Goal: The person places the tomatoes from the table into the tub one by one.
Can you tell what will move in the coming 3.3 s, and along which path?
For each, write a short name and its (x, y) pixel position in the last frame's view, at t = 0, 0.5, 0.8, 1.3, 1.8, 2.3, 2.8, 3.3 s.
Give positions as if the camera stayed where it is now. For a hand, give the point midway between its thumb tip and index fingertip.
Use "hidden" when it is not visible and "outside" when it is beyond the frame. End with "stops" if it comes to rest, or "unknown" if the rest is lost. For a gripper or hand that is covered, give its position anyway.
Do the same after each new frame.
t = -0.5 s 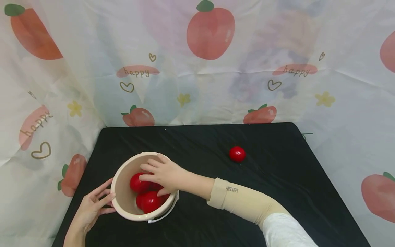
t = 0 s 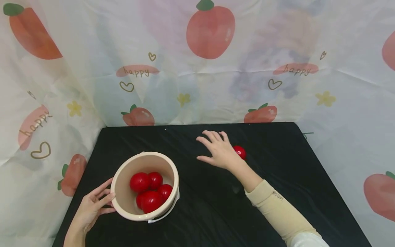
red tomato: (239, 153) (239, 153) (237, 154) (236, 153) (220, 144) (180, 153) (156, 171) (149, 181)
right hand: (204, 149) (238, 151) (244, 153) (243, 153) (226, 144) (189, 152) (163, 171) (159, 181)

